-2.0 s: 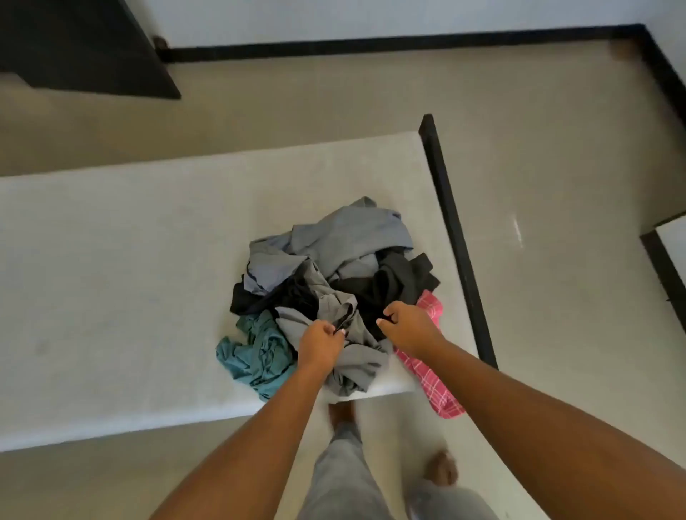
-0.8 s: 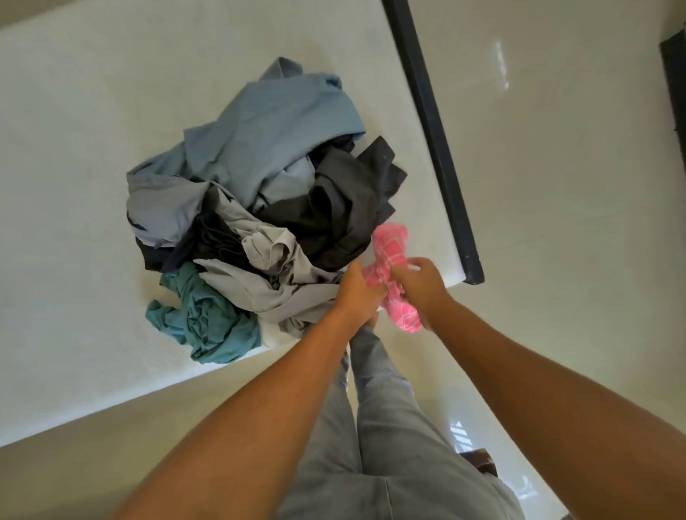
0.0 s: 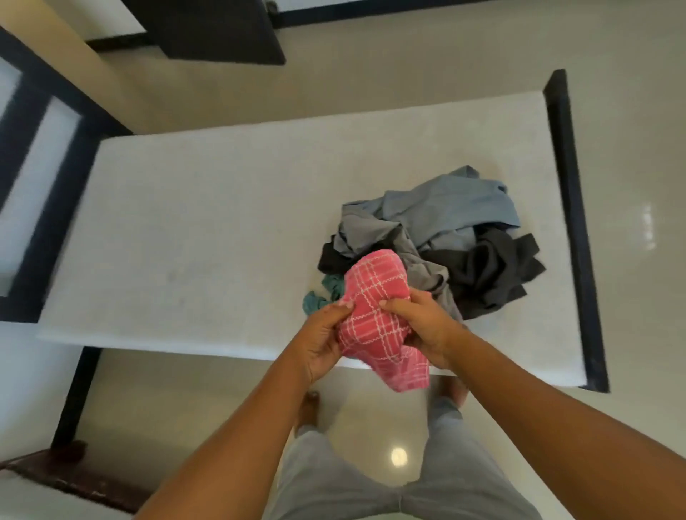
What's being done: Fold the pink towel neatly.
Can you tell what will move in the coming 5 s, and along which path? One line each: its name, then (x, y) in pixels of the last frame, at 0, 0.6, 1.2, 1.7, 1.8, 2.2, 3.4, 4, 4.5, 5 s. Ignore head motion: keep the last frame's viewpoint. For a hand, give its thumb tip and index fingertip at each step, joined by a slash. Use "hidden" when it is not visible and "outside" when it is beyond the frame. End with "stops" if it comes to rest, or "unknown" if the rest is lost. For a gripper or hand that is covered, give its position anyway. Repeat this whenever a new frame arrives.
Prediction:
pink plaid towel: (376, 316) (225, 339) (252, 290) (264, 293) (260, 300) (259, 294) (254, 253) (201, 230) (220, 252) (254, 262)
left hand: (357, 307)/(364, 304) (227, 305)/(237, 300) (269, 247)/(275, 247) (277, 286)/(291, 282) (281, 299)/(295, 296) (274, 292)/(281, 294) (263, 178)/(272, 170) (223, 159)/(217, 161) (246, 203)/(249, 204) (287, 219)/(291, 213)
right hand: (378, 306)/(375, 297) (260, 346)/(288, 299) (300, 299)/(307, 301) (300, 300)/(300, 290) (294, 299)/(296, 290) (272, 299)/(276, 296) (252, 315)/(255, 311) (214, 292)/(213, 288) (237, 296)/(239, 293) (271, 310)/(278, 317)

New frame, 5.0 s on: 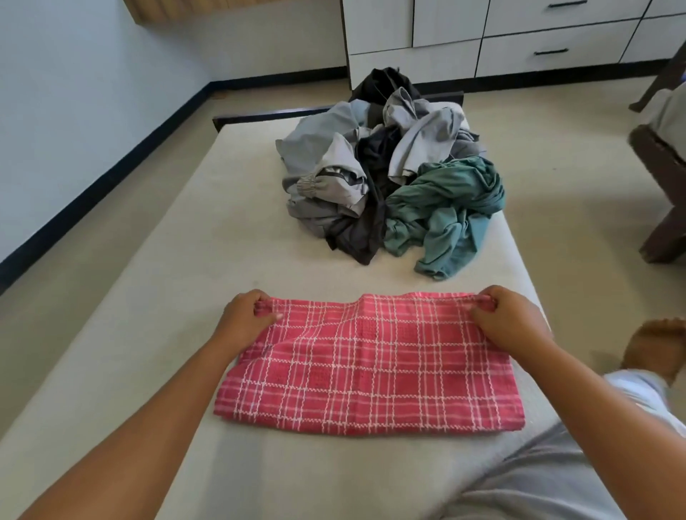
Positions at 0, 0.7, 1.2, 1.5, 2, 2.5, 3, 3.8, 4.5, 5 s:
pink plaid towel: (370, 362) (355, 350) (354, 351) (350, 352) (369, 353) (369, 353) (356, 356) (318, 299) (281, 388) (277, 307)
left hand: (282, 317)/(273, 309) (249, 289)/(241, 292) (239, 378)/(223, 369) (227, 384)/(214, 386) (375, 351)/(369, 310) (356, 323)/(345, 290) (361, 309)/(348, 305) (247, 256)/(255, 269) (225, 350)/(225, 361) (200, 331)/(204, 332)
right hand: (468, 304)/(476, 300) (444, 293)/(457, 280) (441, 352)/(472, 331) (374, 398)/(389, 332) (416, 415)/(438, 356) (424, 330)/(442, 287) (338, 421)/(336, 445) (378, 310)/(369, 299) (338, 356)/(329, 369) (347, 303)/(333, 314)

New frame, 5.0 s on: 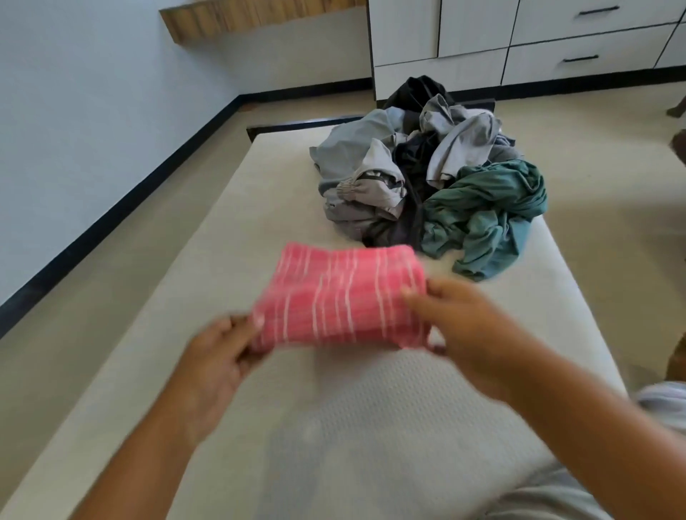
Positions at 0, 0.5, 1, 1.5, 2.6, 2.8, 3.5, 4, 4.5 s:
pink plaid towel: (343, 297) (337, 402) (355, 295) (358, 270) (365, 383) (369, 375) (367, 374) (359, 330) (359, 325)
left hand: (259, 322)/(261, 324) (277, 476)/(267, 440) (276, 232)/(274, 222) (280, 305)/(284, 291) (317, 340)/(308, 330) (309, 324)/(306, 316) (329, 463)/(331, 398) (299, 305)/(298, 311) (360, 335)/(350, 306)
right hand: (405, 297)/(390, 308) (395, 414)/(396, 423) (418, 247)/(423, 240) (431, 278)/(429, 274) (394, 324)/(402, 321) (411, 308)/(409, 308) (426, 438)/(411, 382) (407, 293)/(407, 297) (366, 334)/(365, 302)

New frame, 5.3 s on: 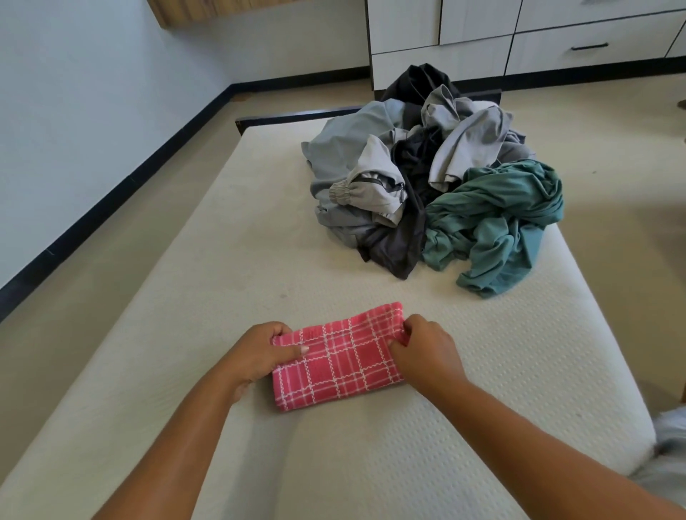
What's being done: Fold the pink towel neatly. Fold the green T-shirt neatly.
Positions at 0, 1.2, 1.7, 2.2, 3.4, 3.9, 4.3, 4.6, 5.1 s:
pink plaid towel: (339, 356) (292, 343) stops
green T-shirt: (495, 220) (508, 217) (504, 344) (485, 442) (518, 407) (560, 380) (538, 237) (528, 165) (520, 64)
left hand: (303, 346)/(291, 343) (507, 225)/(481, 212) (451, 306)/(447, 305) (405, 360)/(413, 352) (379, 323)/(374, 308) (462, 199)/(466, 179) outside/(373, 20) outside outside
right hand: (387, 333)/(395, 330) (522, 213)/(534, 198) (497, 430)/(478, 423) (480, 372)/(460, 352) (591, 204)/(555, 196) (479, 120)/(442, 120) (598, 37)/(650, 31) outside outside

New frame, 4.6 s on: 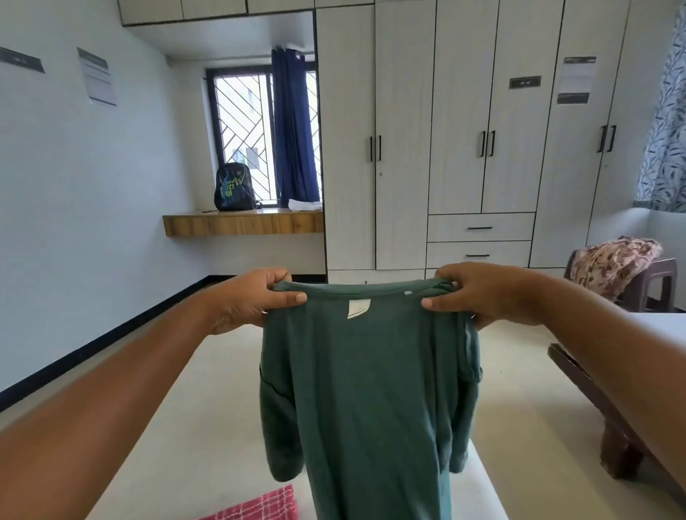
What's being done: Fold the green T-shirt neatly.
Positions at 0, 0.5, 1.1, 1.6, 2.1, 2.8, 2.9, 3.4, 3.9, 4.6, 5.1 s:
green T-shirt: (373, 397) (362, 361) (367, 339) (341, 332) (340, 356) (376, 356) (377, 357) (401, 358) (420, 366) (372, 271) (414, 271)
left hand: (306, 293)/(292, 294) (280, 250)/(298, 233) (244, 205)/(253, 205) (258, 170)/(247, 181) (357, 197)/(350, 210) (370, 229)/(363, 198) (373, 227)/(359, 207) (389, 326)/(383, 331) (372, 378)/(355, 382) (249, 124)/(252, 129) (261, 113)/(263, 113)
right hand: (421, 304)/(428, 305) (428, 233)/(432, 226) (411, 177)/(404, 190) (416, 191)/(435, 210) (365, 203)/(355, 213) (381, 183)/(394, 190) (398, 175)/(410, 188) (427, 172)/(431, 182) (475, 189)/(465, 191) (473, 143)/(489, 126) (504, 100)/(526, 85)

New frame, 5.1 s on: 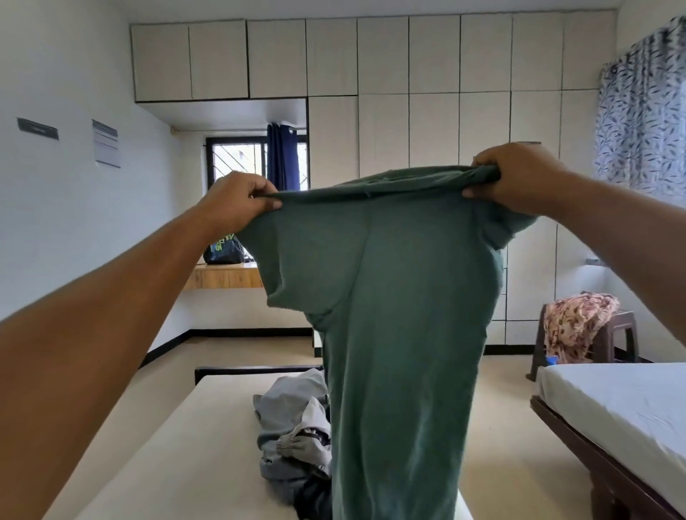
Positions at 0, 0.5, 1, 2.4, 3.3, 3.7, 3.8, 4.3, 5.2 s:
green T-shirt: (402, 327) (392, 363) (395, 469) outside outside outside outside outside outside
left hand: (280, 202)/(282, 202) (277, 255)/(278, 255) (282, 336)/(284, 342) outside outside outside outside outside unknown
right hand: (461, 201)/(474, 193) (458, 246)/(462, 237) (439, 308)/(440, 316) unknown

